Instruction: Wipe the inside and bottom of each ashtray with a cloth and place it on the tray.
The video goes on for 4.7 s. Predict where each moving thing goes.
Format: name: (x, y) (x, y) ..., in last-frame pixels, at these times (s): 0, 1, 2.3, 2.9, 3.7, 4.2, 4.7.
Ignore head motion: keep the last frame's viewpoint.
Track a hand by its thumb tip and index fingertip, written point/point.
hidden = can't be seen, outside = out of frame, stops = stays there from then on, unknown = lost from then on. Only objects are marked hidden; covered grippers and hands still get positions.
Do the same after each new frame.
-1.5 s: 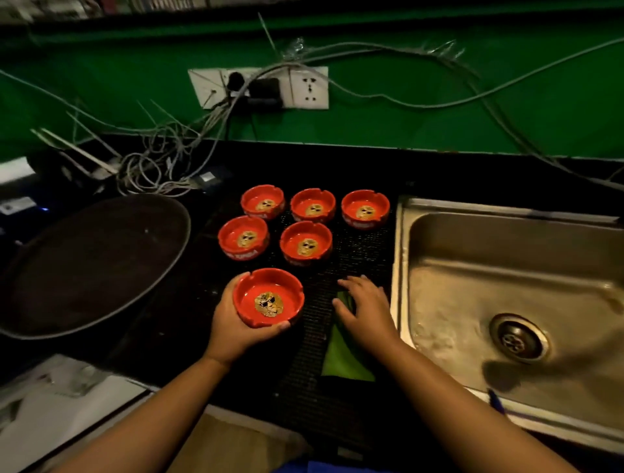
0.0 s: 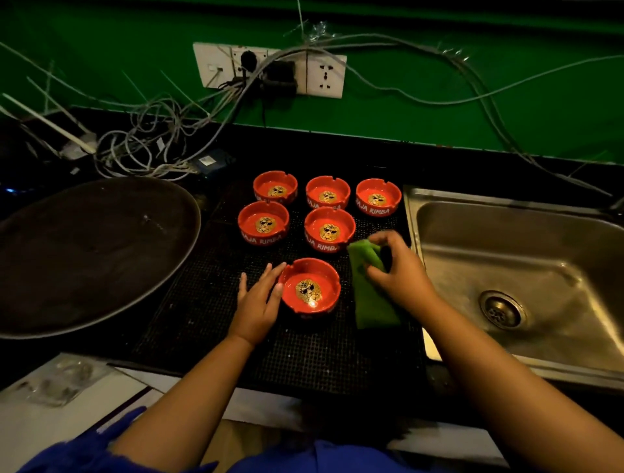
green cloth: (371, 286) (314, 281) (318, 270) (337, 290) (338, 289) (327, 281) (329, 286)
left hand: (282, 283)/(286, 262) (282, 282)/(287, 262) (281, 279)/(285, 266) (279, 279)/(286, 267) (279, 280)/(283, 271) (284, 279)/(291, 271) (300, 263)/(291, 268)
right hand: (366, 270)/(368, 243) (310, 294)/(305, 273) (323, 282)/(314, 281) (309, 306)/(298, 302) (309, 307)/(296, 300) (295, 290)/(286, 282) (292, 291)/(310, 268)

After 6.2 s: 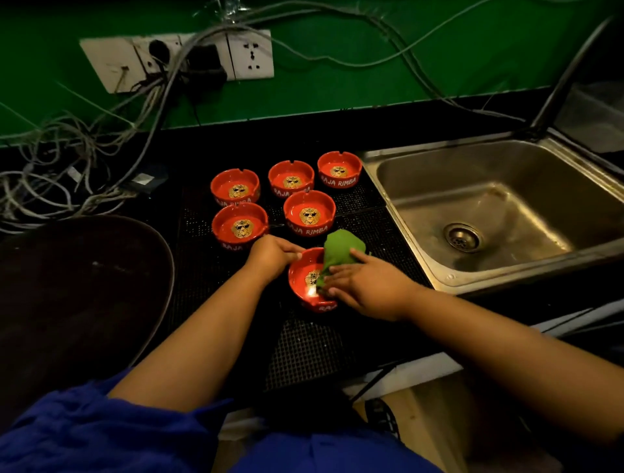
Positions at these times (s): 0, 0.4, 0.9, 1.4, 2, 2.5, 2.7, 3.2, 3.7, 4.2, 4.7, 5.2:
red ashtray with lion logo: (317, 278) (318, 275) (317, 275) (316, 275) (326, 273) (334, 242) (318, 252) (297, 280) stops
green cloth: (341, 256) (353, 250) (352, 254) (344, 255) (402, 237) (403, 238) (403, 238) (378, 233) (327, 269) (323, 262) stops
left hand: (299, 257)/(302, 252) (297, 255)/(301, 252) (297, 257)/(299, 253) (300, 257)/(298, 250) (347, 311)/(339, 238) (364, 260)/(317, 218) (349, 269)/(298, 230) (315, 314)/(271, 261) stops
right hand: (330, 289)/(317, 279) (329, 287)/(327, 277) (335, 290)/(318, 270) (342, 294)/(324, 286) (366, 253)/(358, 238) (377, 267)/(361, 241) (377, 270)/(358, 238) (359, 239)/(354, 222) (309, 293)/(288, 274) (311, 276)/(298, 259) (307, 275)/(293, 255) (295, 272)/(283, 252)

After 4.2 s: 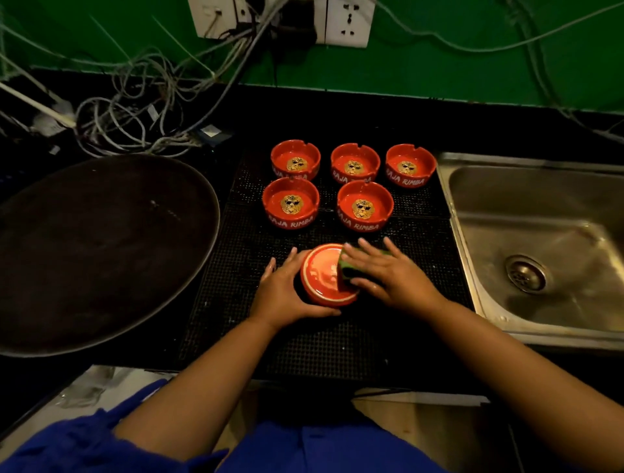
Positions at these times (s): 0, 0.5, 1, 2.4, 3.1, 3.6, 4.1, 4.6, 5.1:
red ashtray with lion logo: (331, 276) (331, 276) (330, 276) (331, 274) (336, 277) (335, 278) (327, 276) (342, 273) (358, 287)
green cloth: (366, 265) (366, 265) (370, 264) (361, 273) (408, 266) (438, 272) (432, 268) stops
left hand: (340, 312)/(316, 247) (339, 313)/(317, 247) (339, 312)/(316, 246) (333, 308)/(314, 248) (340, 315)/(315, 248) (343, 317)/(314, 246) (289, 314)/(279, 267) (282, 301)/(278, 268) (333, 323)/(302, 257)
right hand: (349, 276)/(339, 252) (345, 272)/(335, 247) (333, 265)/(326, 240) (329, 301)/(317, 264) (393, 273)/(396, 255) (399, 258)/(417, 239) (316, 306)/(310, 239) (327, 304)/(353, 241) (367, 307)/(385, 245)

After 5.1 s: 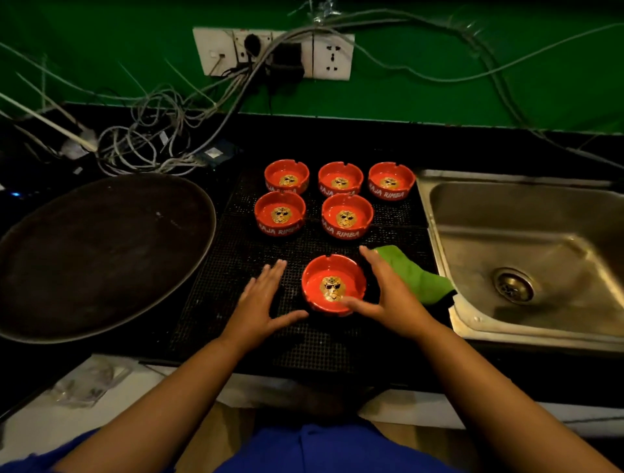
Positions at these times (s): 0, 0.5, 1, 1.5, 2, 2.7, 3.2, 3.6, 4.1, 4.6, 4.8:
red ashtray with lion logo: (333, 285) (337, 283) (242, 275) (142, 235) (148, 196) (149, 191) stops
red ashtray with lion logo: (280, 214) (280, 214) (280, 214) (280, 214) (280, 214) (280, 214) (280, 214) (281, 210) (307, 270) stops
green cloth: (415, 277) (415, 277) (415, 277) (415, 277) (415, 277) (415, 277) (415, 277) (415, 277) (415, 277) (390, 269) (390, 271)
left hand: (306, 314)/(284, 258) (359, 314)/(309, 253) (273, 298)/(217, 256) (160, 254)/(121, 216) (160, 215)/(135, 180) (166, 204)/(116, 152) (271, 233)/(241, 183) (296, 232)/(272, 204) (326, 302)/(292, 251) (330, 305)/(289, 252) (318, 296)/(289, 250)
right hand: (341, 303)/(359, 247) (379, 289)/(382, 251) (290, 260)/(291, 231) (179, 223)/(196, 195) (178, 221)/(196, 197) (182, 216)/(194, 199) (311, 234)/(320, 217) (378, 264)/(392, 240) (391, 256)/(398, 237) (388, 270)/(400, 258) (392, 268)/(399, 256)

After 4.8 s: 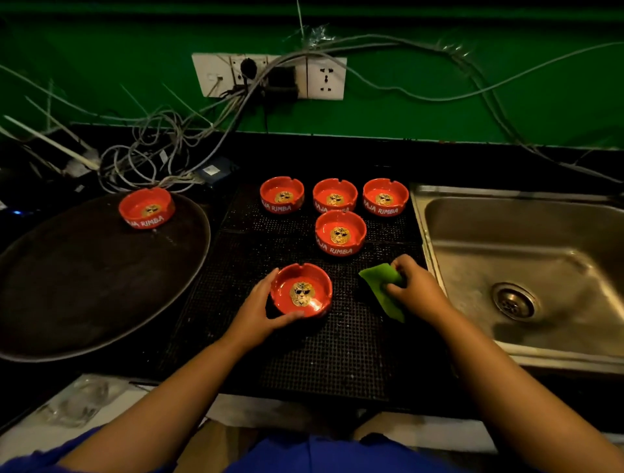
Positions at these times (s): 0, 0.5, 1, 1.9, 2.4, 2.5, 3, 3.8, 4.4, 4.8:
green cloth: (384, 288) (307, 295) (306, 289) (306, 295) (303, 295) (305, 292) (304, 295) (339, 294) (317, 286) (302, 291)
left hand: (309, 315)/(281, 268) (275, 273)/(283, 270) (283, 275)/(287, 272) stops
right hand: (385, 285)/(391, 274) (279, 294)/(294, 279) (277, 300)/(278, 285) (283, 307)/(281, 297) (272, 301)/(284, 275) (267, 293)/(281, 271) (270, 297)/(272, 293) (308, 299)/(316, 311) (282, 290)/(290, 266) (284, 307)/(284, 306)

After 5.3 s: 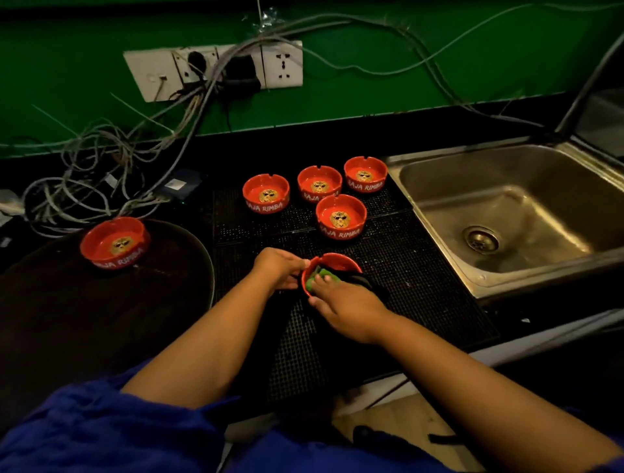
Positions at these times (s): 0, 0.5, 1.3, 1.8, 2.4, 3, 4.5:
red ashtray with lion logo: (331, 281) (332, 281) (331, 281) (331, 280) (340, 290) (336, 287) (341, 284)
green cloth: (331, 282) (333, 284) (346, 284) (351, 284) (357, 270) (355, 276) (391, 245)
left hand: (310, 264)/(309, 266) (311, 264)/(310, 264) (310, 261)/(310, 263) (306, 259)/(311, 268) (311, 283)/(308, 281) (308, 269)/(313, 272) (354, 314)/(348, 250)
right hand: (311, 298)/(308, 277) (314, 301)/(311, 280) (328, 303)/(339, 313) (305, 289)/(319, 263) (365, 253)/(354, 239) (356, 303)/(340, 298) (391, 263)/(381, 241)

